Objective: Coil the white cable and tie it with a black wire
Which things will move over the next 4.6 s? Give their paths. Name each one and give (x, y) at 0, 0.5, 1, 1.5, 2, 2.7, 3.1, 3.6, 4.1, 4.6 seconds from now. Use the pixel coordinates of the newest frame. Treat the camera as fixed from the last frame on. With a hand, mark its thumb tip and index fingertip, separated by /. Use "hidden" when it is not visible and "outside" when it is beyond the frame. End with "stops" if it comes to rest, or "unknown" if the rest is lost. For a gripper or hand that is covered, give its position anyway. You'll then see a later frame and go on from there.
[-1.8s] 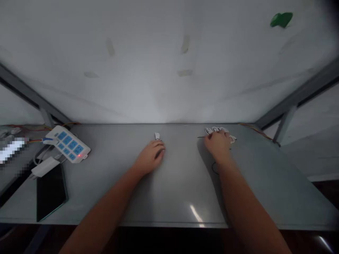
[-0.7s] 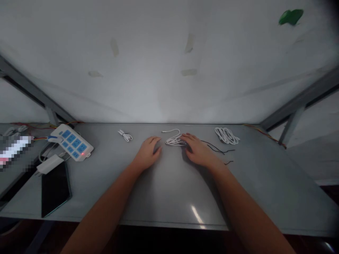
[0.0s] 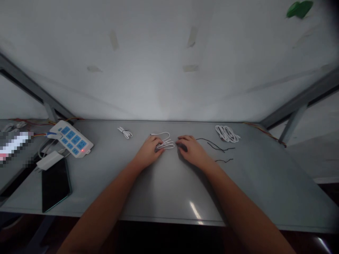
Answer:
white USB cable: (166, 143) (168, 143) (168, 143) (169, 142) (172, 144) (172, 147) stops
left hand: (164, 149)/(164, 145) (165, 146)/(165, 147) (160, 136)/(163, 141) (157, 141)/(160, 138) (161, 143)/(162, 142) (159, 143)/(155, 146) (163, 146)/(157, 149) (164, 148)/(158, 151) (158, 138)/(152, 141) (155, 137)/(151, 140)
right hand: (181, 148)/(175, 144) (173, 149)/(172, 146) (173, 146)/(174, 148) (181, 138)/(180, 137) (184, 143)/(182, 139) (188, 144)/(185, 147) (190, 145)/(185, 148) (180, 149)/(175, 148) (182, 150)/(177, 145) (181, 145)/(177, 146)

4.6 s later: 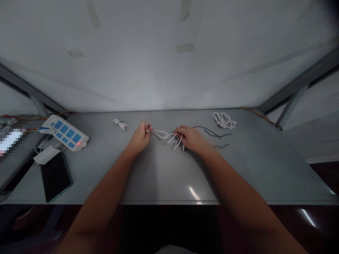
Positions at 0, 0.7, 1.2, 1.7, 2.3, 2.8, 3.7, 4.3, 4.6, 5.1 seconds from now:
white USB cable: (170, 138) (170, 134) (172, 129) (167, 129) (170, 128) (169, 130) (165, 132) (166, 131) (165, 132) (167, 134)
left hand: (151, 128)/(147, 130) (154, 126)/(146, 129) (159, 127)/(152, 131) (146, 122)/(143, 127) (151, 129)/(147, 129) (149, 130)/(147, 132) (133, 121)/(136, 123) (142, 124)/(141, 123) (158, 131)/(158, 130) (159, 132)/(160, 132)
right hand: (177, 134)/(173, 135) (176, 133)/(174, 135) (173, 131)/(175, 136) (173, 135)/(178, 140) (187, 127)/(189, 119) (184, 131)/(185, 133) unknown

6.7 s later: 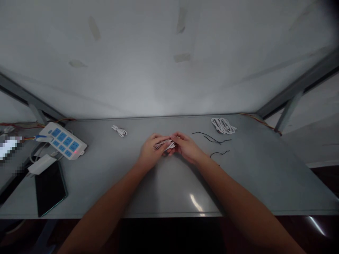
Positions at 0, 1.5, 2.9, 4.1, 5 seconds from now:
white USB cable: (166, 145) (162, 146) (156, 131) (162, 137) (163, 144)
black twist-tie wire: (203, 135) (193, 122) (157, 137) (160, 135) (166, 142)
left hand: (169, 142)/(170, 138) (161, 141)/(163, 140) (153, 130)/(146, 129) (159, 137)/(161, 134) (164, 135)/(165, 140)
right hand: (170, 135)/(172, 139) (197, 124)/(197, 125) (163, 145)/(161, 143) (167, 143)/(163, 145) (171, 139)/(166, 142)

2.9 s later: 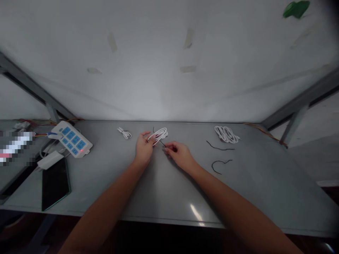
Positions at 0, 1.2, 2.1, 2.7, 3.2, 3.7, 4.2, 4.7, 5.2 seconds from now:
white USB cable: (159, 135) (165, 142) (165, 148) (166, 144) (166, 144) (166, 144) (166, 147) stops
black twist-tie wire: (160, 141) (163, 139) (169, 146) stops
left hand: (156, 134)/(150, 133) (162, 141)/(164, 139) (166, 140)/(167, 144) (166, 142)/(159, 145) (168, 144)/(163, 139) (168, 144)/(164, 137) (167, 145)/(166, 139) (167, 145)/(164, 139) (167, 144)/(167, 141)
right hand: (165, 149)/(164, 147) (169, 148)/(166, 149) (173, 143)/(168, 147) (173, 143)/(170, 145) (170, 143)/(172, 145) (170, 144)/(172, 142) (171, 146)/(168, 147) (173, 144)/(173, 142) (174, 146)/(168, 146)

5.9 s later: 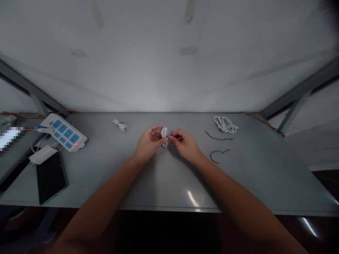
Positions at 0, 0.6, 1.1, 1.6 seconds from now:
left hand: (168, 140)/(164, 130) (165, 137)/(169, 144) (171, 139)/(170, 135) (164, 135)/(168, 133)

